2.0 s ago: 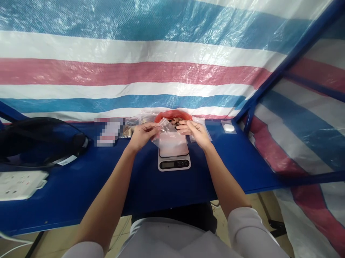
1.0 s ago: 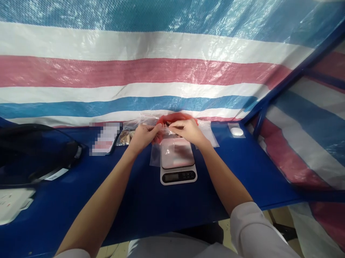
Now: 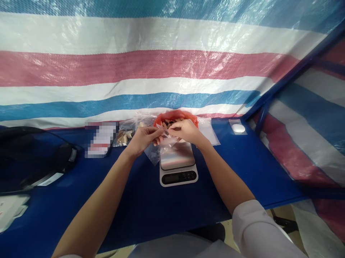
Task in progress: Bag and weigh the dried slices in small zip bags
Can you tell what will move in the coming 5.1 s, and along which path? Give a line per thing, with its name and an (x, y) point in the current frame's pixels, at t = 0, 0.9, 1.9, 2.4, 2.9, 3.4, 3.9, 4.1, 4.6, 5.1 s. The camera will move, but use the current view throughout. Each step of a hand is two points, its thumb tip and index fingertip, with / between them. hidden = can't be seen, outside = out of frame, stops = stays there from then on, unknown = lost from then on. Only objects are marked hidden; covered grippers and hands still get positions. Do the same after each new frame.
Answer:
small clear zip bag: (161, 147) (167, 137) (167, 138) (166, 138) (160, 134) (155, 131) (157, 133) (158, 132) (158, 133) (164, 133)
pinch of dried slices: hidden hidden hidden hidden hidden hidden hidden hidden (174, 127) (177, 119)
left hand: (167, 130)/(164, 137) (180, 145)/(163, 116) (174, 143)/(167, 119) (175, 139)/(166, 119) (168, 133)/(161, 119) (164, 131)/(158, 117) (165, 131)/(159, 117) (165, 132)/(160, 118) (166, 133)/(161, 119) (174, 133)/(171, 122)
right hand: (167, 132)/(169, 136) (172, 128)/(172, 132) (169, 130)/(169, 133) (165, 131)/(164, 130) (180, 126)/(177, 127) (178, 129)/(176, 127) (178, 129)/(174, 125) (179, 128)/(177, 126) (176, 126)/(173, 125) (176, 120)/(175, 117)

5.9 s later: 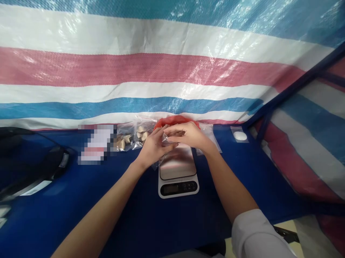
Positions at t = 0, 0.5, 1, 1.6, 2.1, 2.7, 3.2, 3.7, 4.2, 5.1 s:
small clear zip bag: (163, 145) (163, 140) (163, 141) (164, 142) (164, 145) (162, 141) (155, 146) (155, 146) (154, 146) (159, 144)
pinch of dried slices: hidden hidden (182, 134) (177, 131) (169, 136) hidden hidden hidden hidden hidden
pinch of dried slices: hidden hidden hidden hidden hidden hidden hidden (174, 133) (173, 131) (167, 131)
left hand: (177, 144)/(174, 130) (173, 140)/(168, 126) (173, 141)/(168, 125) (174, 141)/(169, 126) (175, 144)/(172, 126) (173, 140)/(171, 129) (168, 138)/(166, 126) (169, 138)/(167, 130) (169, 138)/(168, 130) (173, 142)/(171, 128)
right hand: (167, 140)/(163, 136) (185, 135)/(182, 137) (182, 139)/(180, 138) (182, 133)/(176, 131) (170, 140)/(166, 139) (176, 136)/(171, 132) (174, 135)/(173, 132) (172, 134)/(172, 131) (174, 132)/(175, 133) (175, 135)/(170, 136)

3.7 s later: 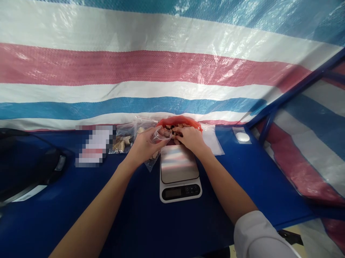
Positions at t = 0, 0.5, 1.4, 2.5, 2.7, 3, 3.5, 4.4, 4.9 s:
small clear zip bag: (156, 148) (156, 148) (160, 146) (161, 146) (162, 148) (159, 150) (162, 150) (182, 153) (180, 153)
pinch of dried slices: (175, 134) (174, 132) (169, 133) (165, 138) hidden hidden hidden hidden hidden
left hand: (170, 140)/(168, 131) (171, 140)/(169, 131) (175, 144)/(172, 129) (177, 147)/(171, 126) (175, 146)/(170, 124) (169, 138)/(169, 128) (170, 134)/(168, 135) (173, 162)/(172, 148) (155, 164)/(156, 153)
right hand: (173, 135)/(174, 132) (176, 133)/(176, 134) (177, 137)/(171, 138) (170, 142)/(166, 141) unknown

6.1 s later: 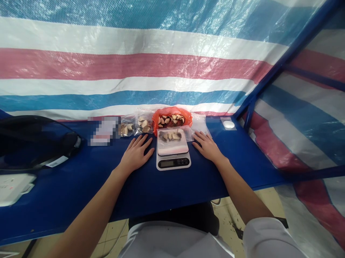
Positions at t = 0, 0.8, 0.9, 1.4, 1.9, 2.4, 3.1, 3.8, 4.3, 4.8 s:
left hand: (153, 149)/(153, 139) (164, 140)/(166, 133) (164, 140)/(166, 133) (166, 135)/(167, 130) (176, 121)/(177, 121) (170, 118)/(167, 122) (170, 121)/(170, 125) (164, 126)/(164, 128) stops
right hand: (193, 143)/(190, 136) (188, 132)/(188, 128) (187, 133)/(188, 130) (185, 132)/(185, 128) (180, 124)/(175, 122) (184, 118)/(182, 115) (182, 122)/(181, 124) (181, 124)/(180, 128) stops

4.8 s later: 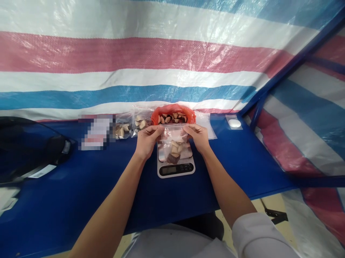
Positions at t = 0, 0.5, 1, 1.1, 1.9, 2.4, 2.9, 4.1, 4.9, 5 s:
left hand: (165, 128)/(163, 130) (165, 129)/(163, 130) (167, 129)/(165, 131) (167, 130)/(165, 132) (169, 132)/(167, 133) (171, 133)/(170, 133) (171, 132)/(170, 134) (175, 130)/(174, 131) (173, 131)/(174, 134) (173, 131)/(174, 134)

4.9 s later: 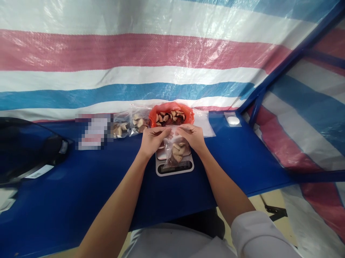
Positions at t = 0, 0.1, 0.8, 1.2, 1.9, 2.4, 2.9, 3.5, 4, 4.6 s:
small clear zip bag: (175, 146) (175, 147) (173, 147) (174, 144) (160, 139) (123, 121) (124, 124) (128, 123) (135, 122) (136, 124)
left hand: (171, 129)/(172, 133) (171, 129)/(172, 133) (171, 129)/(171, 131) (168, 127)/(168, 131) (145, 122)/(149, 121) (115, 124)/(115, 115) (118, 126)/(122, 118) (125, 125)/(126, 118) (133, 129)/(135, 121) (151, 147)/(152, 137)
right hand: (176, 129)/(177, 130) (176, 129)/(177, 131) (178, 128)/(178, 131) (181, 126)/(180, 129) (166, 130)/(165, 127) (130, 113)/(126, 112) (123, 114)/(120, 112) (133, 132)/(129, 126) (145, 131)/(141, 131) (196, 140)/(192, 134)

